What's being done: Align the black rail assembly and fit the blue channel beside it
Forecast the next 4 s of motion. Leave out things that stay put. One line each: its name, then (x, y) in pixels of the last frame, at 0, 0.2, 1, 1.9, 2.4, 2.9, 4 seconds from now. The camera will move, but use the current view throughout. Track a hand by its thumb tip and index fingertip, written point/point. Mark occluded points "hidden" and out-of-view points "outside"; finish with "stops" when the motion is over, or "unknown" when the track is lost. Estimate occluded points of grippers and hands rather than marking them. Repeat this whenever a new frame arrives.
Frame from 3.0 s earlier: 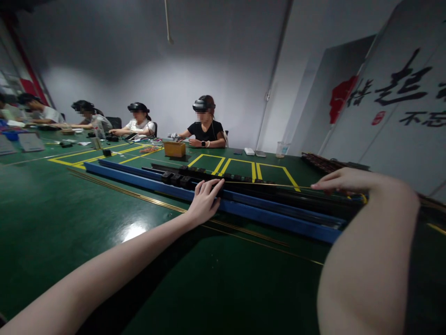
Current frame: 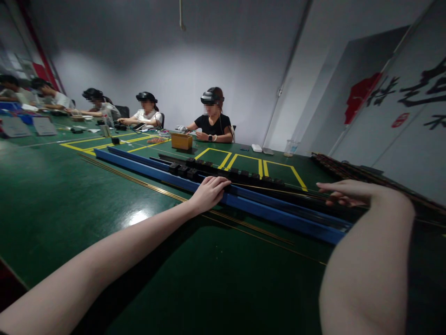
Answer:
thin brass rod: (300, 194) (299, 194) (283, 193) (258, 190) (257, 191) (257, 192) (259, 196)
left hand: (222, 190)/(231, 183) (222, 190)/(231, 183) (215, 181)/(219, 181) (208, 176)/(211, 177) (215, 183)/(220, 179) (218, 178)/(218, 179) (208, 190)/(220, 178)

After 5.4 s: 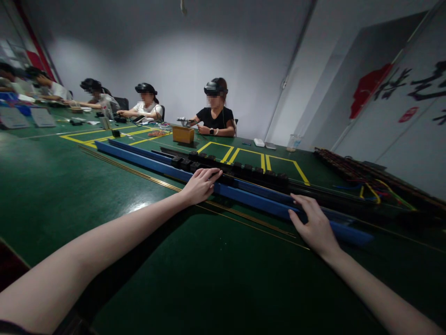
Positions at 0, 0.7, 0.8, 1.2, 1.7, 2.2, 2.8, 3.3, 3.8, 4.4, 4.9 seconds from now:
thin brass rod: (263, 188) (260, 186) (261, 186) (259, 185) (258, 184) (258, 183) (257, 185) (252, 182) stops
left hand: (212, 185)/(223, 172) (203, 179)/(216, 170) (199, 177)/(211, 169) (189, 173)/(201, 165) (189, 173)/(200, 165) (189, 172)/(200, 163) (187, 168)/(195, 165) (186, 162)/(188, 162) stops
right hand: (291, 209)/(289, 195) (290, 209)/(291, 194) (291, 208)/(292, 194) (292, 207)/(293, 195) (292, 208)/(293, 193) (286, 211)/(288, 192) (316, 204)/(311, 200) (302, 207)/(301, 197) (303, 207)/(302, 197) (316, 204)/(301, 198) (311, 204)/(298, 197)

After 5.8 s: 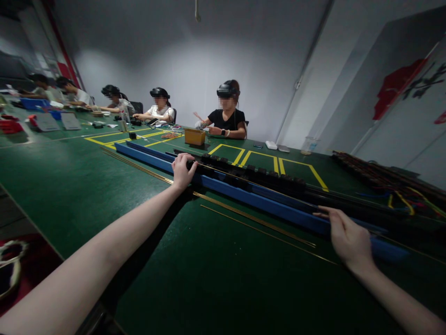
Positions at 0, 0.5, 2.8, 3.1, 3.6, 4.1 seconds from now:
left hand: (195, 162)/(194, 161) (192, 161)/(193, 163) (194, 164)/(198, 164) (201, 170)/(209, 167) (211, 181)/(224, 173) (215, 180)/(226, 171)
right hand: (329, 212)/(318, 207) (315, 215)/(310, 203) unknown

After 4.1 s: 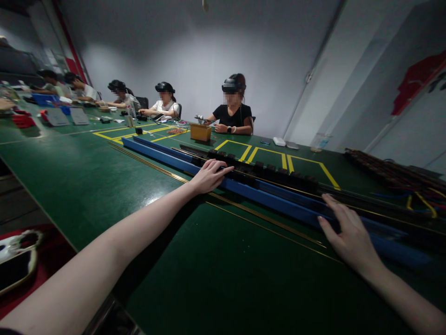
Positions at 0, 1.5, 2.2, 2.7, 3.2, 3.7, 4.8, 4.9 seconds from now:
left hand: (222, 177)/(233, 168) (216, 173)/(224, 165) (218, 172)/(225, 167) (220, 178)/(232, 169) (217, 172)/(225, 167) (216, 171)/(222, 164) stops

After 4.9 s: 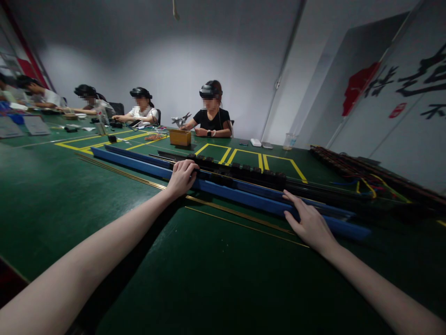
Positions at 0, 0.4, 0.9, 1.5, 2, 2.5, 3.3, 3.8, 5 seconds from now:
left hand: (195, 173)/(199, 169) (197, 175)/(202, 168) (202, 181)/(212, 169) (199, 176)/(204, 169) stops
right hand: (286, 210)/(283, 189) (286, 210)/(284, 189) (286, 210)/(284, 188) (286, 210)/(284, 189) (285, 210)/(283, 188) (286, 211)/(283, 189) (284, 211)/(279, 200) stops

